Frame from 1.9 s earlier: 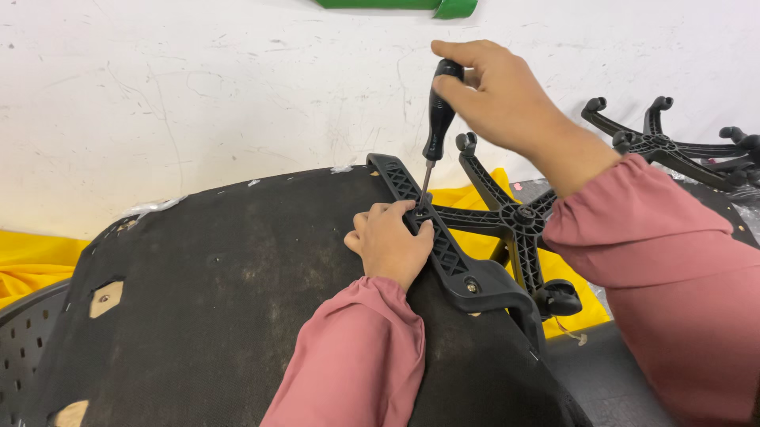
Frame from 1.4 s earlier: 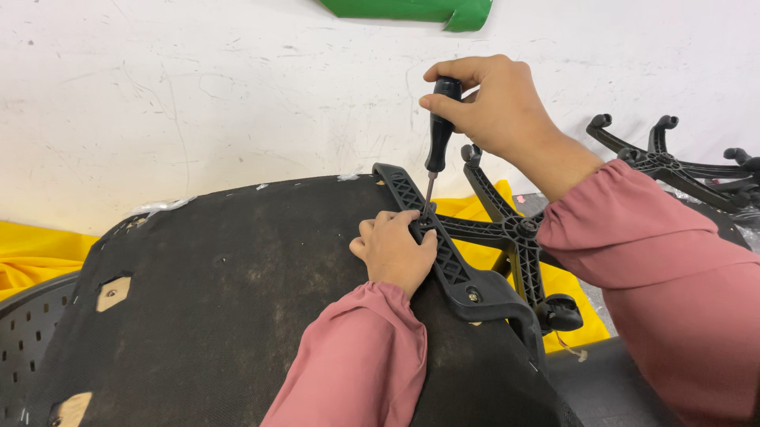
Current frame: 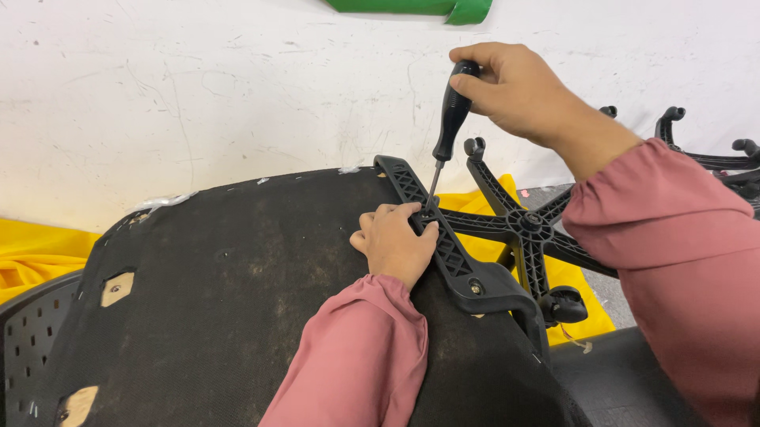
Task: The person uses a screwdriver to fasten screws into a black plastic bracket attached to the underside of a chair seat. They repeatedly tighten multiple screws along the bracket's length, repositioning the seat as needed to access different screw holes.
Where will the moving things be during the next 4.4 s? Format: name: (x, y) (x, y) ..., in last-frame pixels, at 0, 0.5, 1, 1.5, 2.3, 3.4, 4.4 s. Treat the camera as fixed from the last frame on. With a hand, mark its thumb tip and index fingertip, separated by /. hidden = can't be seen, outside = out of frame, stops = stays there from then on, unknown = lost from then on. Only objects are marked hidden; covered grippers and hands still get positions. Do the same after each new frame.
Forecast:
black-handled screwdriver: (448, 133) (438, 137) (455, 135) (481, 144) (342, 199) (370, 233) (394, 241)
left hand: (436, 227)/(420, 209) (436, 229)/(421, 210) (438, 228)/(423, 210) (429, 222)/(413, 202) (347, 191)/(355, 183) (358, 217)/(373, 205) (392, 218)/(398, 216)
right hand: (454, 83)/(450, 60) (431, 91)/(432, 67) (452, 83)/(469, 56) (540, 124)/(526, 134) (381, 248)/(383, 238) (415, 294)/(466, 263) (489, 278)/(474, 299)

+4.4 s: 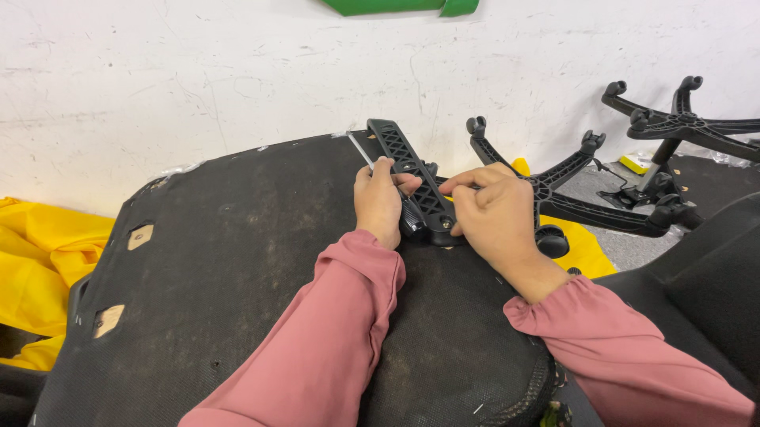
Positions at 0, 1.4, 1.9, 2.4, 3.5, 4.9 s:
black-handled screwdriver: (387, 184) (570, 213) (571, 213) (567, 219) (352, 183) (344, 222)
small metal screw: hidden hidden (603, 401) (604, 402) (384, 170) hidden
left hand: (382, 160)/(390, 162) (528, 234)/(548, 213) (531, 231)/(554, 206) (531, 237)/(551, 208) (375, 156)/(381, 164) (389, 140)/(401, 150)
right hand: (463, 192)/(454, 217) (616, 374)/(626, 370) (610, 409)/(602, 381) (599, 412)/(597, 394) (392, 177)/(401, 169) (388, 204)/(373, 144)

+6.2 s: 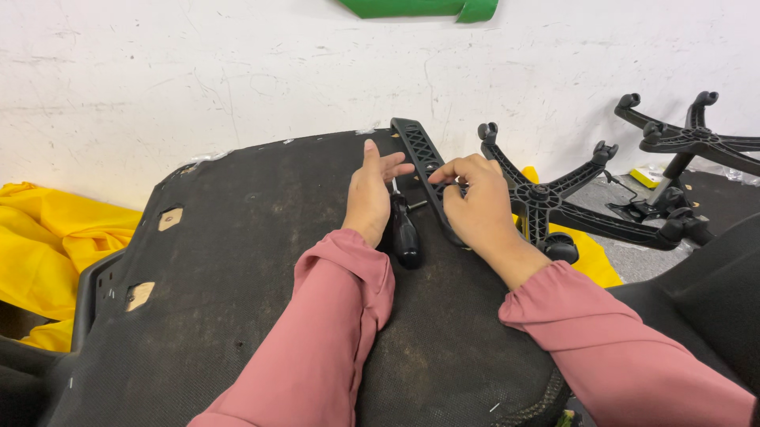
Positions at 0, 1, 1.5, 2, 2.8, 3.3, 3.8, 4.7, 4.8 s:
black-handled screwdriver: (400, 217) (400, 217) (400, 217) (373, 228) (441, 187) (430, 180) (422, 159) (386, 140) (384, 137)
left hand: (368, 146)/(402, 158) (384, 175)/(366, 162) (381, 190)/(374, 196) (329, 189)/(319, 196) (194, 193)/(172, 216) (230, 148)/(203, 182) (411, 136)/(392, 174) (393, 147)/(390, 167) (391, 149)/(390, 170)
right hand: (450, 185)/(434, 177) (421, 218)/(409, 212) (402, 205)/(405, 197) (375, 264)/(380, 196) (430, 209)/(462, 170) (422, 212)/(447, 172) (418, 213)/(437, 172) (426, 120)/(418, 118) (409, 125)/(409, 118)

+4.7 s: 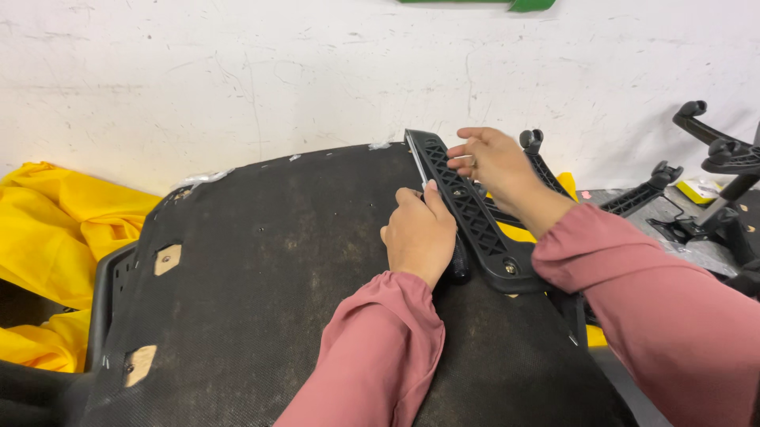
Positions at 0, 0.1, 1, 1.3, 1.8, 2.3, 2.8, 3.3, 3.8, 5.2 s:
left hand: (432, 184)/(424, 202) (429, 186)/(424, 206) (431, 184)/(424, 203) (430, 185)/(423, 204) (430, 185)/(425, 205) (430, 186)/(425, 206) (433, 185)/(428, 206) (432, 182)/(430, 206) (434, 184)/(432, 208) (449, 181)/(425, 196)
right hand: (471, 142)/(459, 136) (449, 146)/(449, 135) (434, 138)/(438, 132) (432, 138)/(437, 137) (441, 135)/(440, 135) (439, 134)/(440, 135) (438, 134)/(439, 134) (439, 132)/(439, 127) (441, 138)/(437, 134) (485, 121)/(467, 129)

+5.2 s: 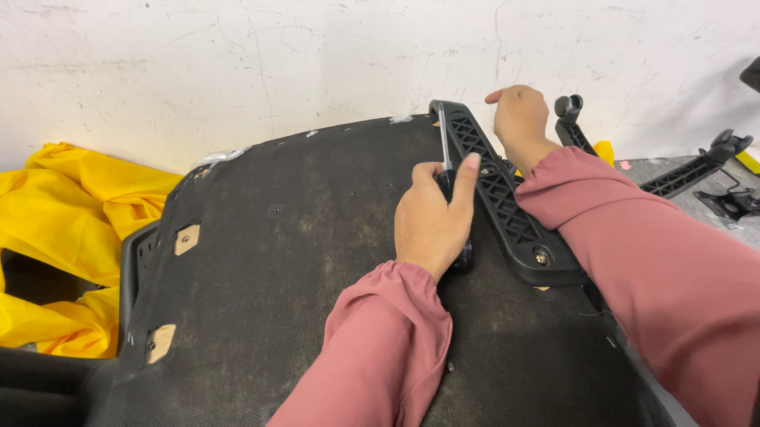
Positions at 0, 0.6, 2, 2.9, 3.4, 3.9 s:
black-handled screwdriver: (450, 187) (173, 191) (173, 328) outside (116, 286) (197, 236)
black chair seat: (356, 275) (379, 282) (420, 297) (424, 315) (414, 327) (390, 310)
black plastic armrest bracket: (499, 196) (504, 198) (448, 165) (434, 137) (428, 155) (404, 160)
left hand: (469, 162)/(443, 177) (204, 173)/(175, 195) (225, 292)/(207, 322) outside (197, 264)/(200, 263) (235, 235)/(230, 243)
right hand: (510, 92)/(491, 101) (465, 175)/(513, 196) (465, 173)/(483, 174) (459, 154)/(478, 134) (446, 167)/(461, 149) (433, 182)/(443, 163)

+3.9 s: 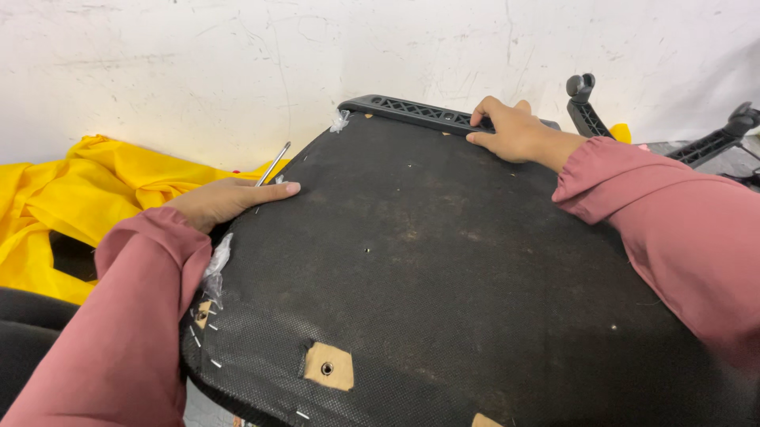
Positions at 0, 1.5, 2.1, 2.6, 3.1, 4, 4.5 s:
black-handled screwdriver: (252, 192) (259, 247) (257, 106) (319, 155) (312, 157) (256, 163) (285, 167)
black chair seat: (433, 261) (500, 272) (476, 276) (490, 276) (477, 270) (473, 262) (466, 264)
black plastic armrest bracket: (442, 119) (450, 115) (419, 122) (432, 121) (416, 116) (403, 121) (405, 122)
left hand: (289, 188)/(279, 203) (302, 216)/(293, 228) (265, 106)/(278, 118) (318, 118)/(336, 124) (303, 118)/(322, 122) (254, 138)/(257, 114) (296, 159)/(300, 120)
right hand: (470, 141)/(478, 124) (658, 165)/(679, 205) (642, 166)/(674, 177) (439, 86)/(440, 43) (373, 102)/(380, 98) (350, 150)/(389, 109) (355, 150)/(390, 109)

